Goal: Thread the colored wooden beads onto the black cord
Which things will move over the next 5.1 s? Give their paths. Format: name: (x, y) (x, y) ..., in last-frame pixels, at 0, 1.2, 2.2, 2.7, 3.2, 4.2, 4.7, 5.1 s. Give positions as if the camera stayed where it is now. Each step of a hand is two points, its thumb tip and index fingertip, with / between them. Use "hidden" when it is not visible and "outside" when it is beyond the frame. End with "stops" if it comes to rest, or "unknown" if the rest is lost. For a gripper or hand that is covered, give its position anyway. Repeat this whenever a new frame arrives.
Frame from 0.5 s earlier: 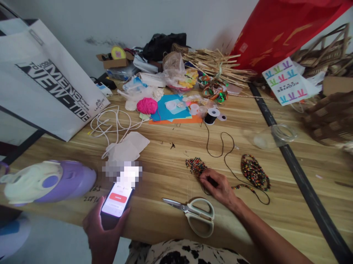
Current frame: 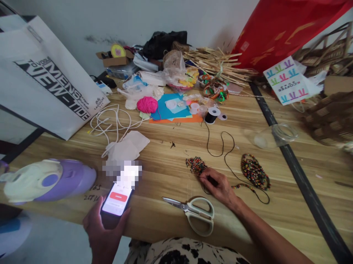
black smartphone: (119, 194) (119, 195) (118, 194) (117, 195) (130, 190) (152, 177) stops
black cord strung with colored beads: (237, 186) (237, 187) (238, 187) (238, 187) (243, 186) (252, 184) (252, 184) (243, 182)
left hand: (129, 206)/(99, 196) (128, 206)/(98, 196) (126, 204)/(99, 195) (123, 205)/(99, 194) (139, 202)/(125, 188) (195, 167)/(194, 173) (198, 173)/(197, 179) (202, 178)/(202, 184)
right hand: (202, 179)/(201, 181) (202, 179)/(201, 181) (202, 179)/(202, 182) (202, 179)/(201, 181) (203, 178)/(202, 181) (209, 180)/(208, 177) (225, 167)/(216, 167) (206, 183)/(203, 182)

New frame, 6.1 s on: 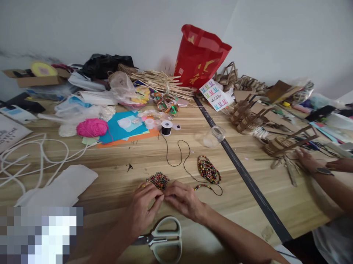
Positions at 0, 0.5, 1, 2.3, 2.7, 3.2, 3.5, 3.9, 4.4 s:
black smartphone: (55, 242) (55, 242) (41, 261) (49, 252) (48, 253) (49, 251) (48, 252) outside (42, 258)
left hand: (163, 194)/(163, 201) (154, 203)/(155, 207) (63, 258)/(31, 256) (67, 246)/(18, 255) (65, 247)/(14, 253) (65, 244)/(14, 248) (64, 244)/(15, 244) (91, 230)/(73, 214) (146, 187)/(152, 186)
right hand: (167, 199)/(164, 199) (168, 194)/(167, 196) (167, 191)/(167, 194) (170, 190)/(168, 192) (169, 190)/(168, 192) (170, 189)/(168, 191) (170, 190)/(169, 192) (170, 190)/(169, 192) (170, 201)/(172, 201)

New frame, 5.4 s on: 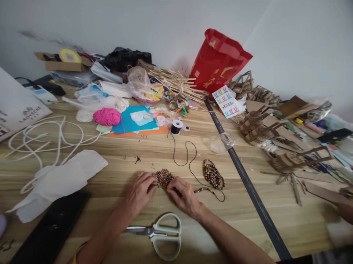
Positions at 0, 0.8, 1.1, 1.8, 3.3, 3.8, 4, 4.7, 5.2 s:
left hand: (154, 184)/(158, 185) (153, 182)/(157, 183) (154, 181)/(156, 183) (161, 190)/(161, 190) stops

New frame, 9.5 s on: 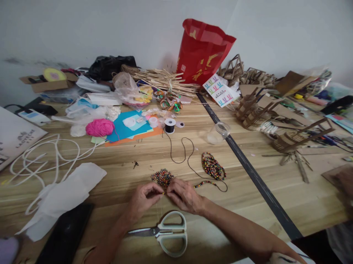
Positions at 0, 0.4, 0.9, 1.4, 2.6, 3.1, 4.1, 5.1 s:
black cord strung with colored beads: (198, 186) (199, 185) (200, 184) (200, 185) (185, 187) (202, 183) stops
left hand: (161, 195)/(162, 194) (162, 194)/(162, 194) (162, 194)/(162, 194) (163, 193)/(162, 196) (157, 194)/(156, 197) (161, 196)/(159, 199) (162, 194)/(160, 199) (160, 193)/(156, 198)
right hand: (169, 195)/(168, 196) (169, 193)/(169, 195) (169, 195)/(168, 197) (168, 200)/(167, 195) (198, 161)/(186, 169) (171, 201)/(168, 188) (165, 200)/(166, 198) (175, 191)/(173, 188)

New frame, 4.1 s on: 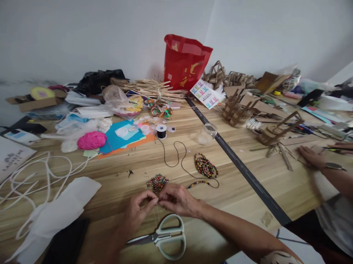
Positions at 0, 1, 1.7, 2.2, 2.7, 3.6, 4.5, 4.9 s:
black cord strung with colored beads: (192, 185) (194, 184) (183, 190) (182, 192) (170, 192) (165, 199) stops
left hand: (157, 199)/(156, 204) (155, 198)/(151, 203) (153, 197)/(151, 202) (152, 194)/(151, 201) (136, 192)/(134, 199) (143, 216)/(145, 220) (193, 257)/outside (194, 255)/(197, 263)
right hand: (160, 204)/(161, 202) (170, 194)/(168, 192) (203, 177)/(204, 178) (210, 184)/(208, 187) (195, 188)/(194, 193) (184, 196)/(184, 200) (188, 210)/(184, 211) (186, 203)/(183, 205)

